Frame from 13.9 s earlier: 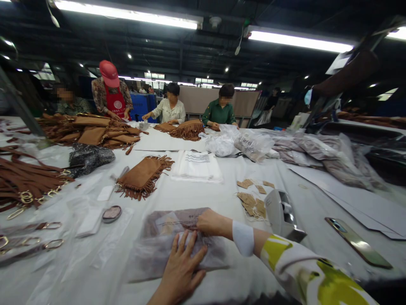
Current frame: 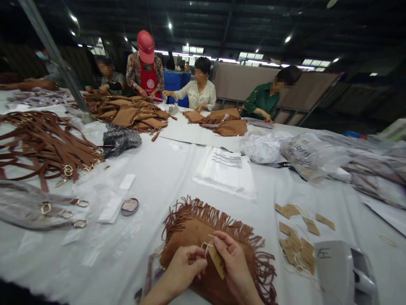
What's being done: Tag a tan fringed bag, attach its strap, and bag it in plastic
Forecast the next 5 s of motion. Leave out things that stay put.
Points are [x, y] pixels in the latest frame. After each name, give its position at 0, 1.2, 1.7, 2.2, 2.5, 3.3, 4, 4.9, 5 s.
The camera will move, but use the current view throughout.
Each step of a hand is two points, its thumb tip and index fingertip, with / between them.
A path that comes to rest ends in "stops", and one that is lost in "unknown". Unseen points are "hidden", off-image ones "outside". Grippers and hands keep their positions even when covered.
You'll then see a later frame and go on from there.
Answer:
kraft paper hang tag with string: [217, 261] [229, 282] [213, 275] [198, 269] [189, 265] hidden hidden [191, 260] [191, 259]
plastic-wrapped brown strap: [152, 271] [152, 271] [145, 281] [137, 290] [135, 286] [135, 286] [126, 294] [118, 294] [119, 294]
left hand: [207, 262]/[206, 257] [202, 270]/[201, 285] [171, 257]/[173, 258] [159, 244]/[157, 251] [159, 244]/[161, 247] [156, 241]/[160, 243] [156, 237]/[155, 253] [157, 240]/[155, 254] [156, 239]/[153, 250]
right hand: [216, 237]/[215, 233] [229, 262]/[228, 252] [183, 265]/[180, 269] [170, 221]/[169, 225] [179, 232]/[179, 239] [183, 242]/[183, 244] [175, 243]/[176, 251] [158, 246]/[158, 254] [158, 247]/[157, 253]

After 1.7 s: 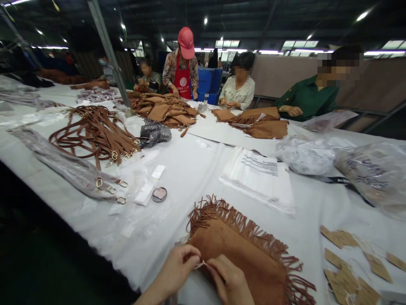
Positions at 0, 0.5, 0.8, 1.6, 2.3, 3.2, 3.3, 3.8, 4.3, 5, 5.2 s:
kraft paper hang tag with string: [241, 285] [224, 273] [214, 265] hidden hidden [215, 261] [215, 261] hidden hidden hidden hidden
plastic-wrapped brown strap: [175, 270] [169, 274] [167, 269] [167, 269] [162, 274] [155, 271] [156, 272] [158, 259] stops
left hand: [198, 253]/[199, 254] [185, 237]/[183, 243] [185, 237]/[186, 240] [182, 233]/[185, 236] [183, 230]/[181, 244] [184, 233]/[181, 245] [182, 231]/[179, 241] [185, 212]/[186, 219] [190, 229]/[190, 234] [186, 224]/[185, 229] [180, 219]/[179, 226]
right hand: [210, 265]/[206, 267] [197, 218]/[195, 221] [206, 230]/[205, 237] [208, 242]/[208, 243] [201, 240]/[201, 248] [184, 238]/[184, 246] [184, 240]/[183, 244] [183, 228]/[184, 235] [189, 225]/[188, 232] [188, 226]/[188, 233] [188, 226]/[189, 229]

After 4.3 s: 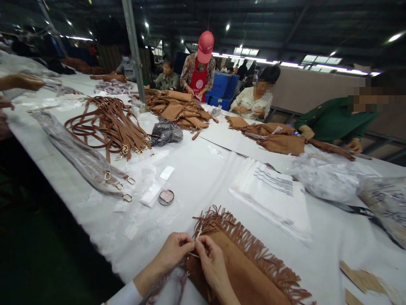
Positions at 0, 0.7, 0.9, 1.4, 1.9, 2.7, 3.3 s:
tan fringed bag: [241, 269] [241, 269] [241, 269] [241, 269] [241, 269] [240, 279] [253, 291]
kraft paper hang tag with string: hidden hidden hidden [204, 255] [205, 239] [169, 215] [172, 229]
left hand: [197, 244]/[195, 249] [193, 238]/[191, 243] [188, 230]/[185, 239] [188, 238]/[187, 230] [193, 237]/[189, 222] [169, 206]/[176, 197] [189, 247]/[190, 250]
right hand: [197, 240]/[194, 247] [196, 240]/[194, 248] [196, 240]/[196, 243] [206, 252]/[205, 239] [206, 242]/[204, 238] outside/[215, 279] outside/[240, 291]

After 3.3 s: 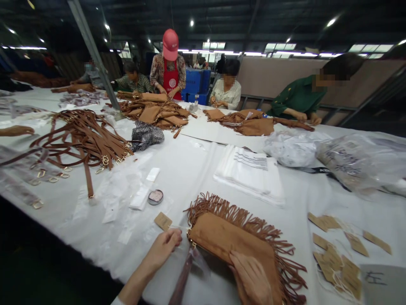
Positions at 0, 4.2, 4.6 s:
tan fringed bag: [236, 250] [258, 255] [254, 251]
kraft paper hang tag with string: [163, 221] hidden [244, 243]
left hand: [181, 232]/[183, 235] [222, 223]/[228, 217] [233, 264]/[247, 241]
right hand: [234, 268]/[228, 254] [291, 261]/[287, 243] [247, 262]/[247, 247]

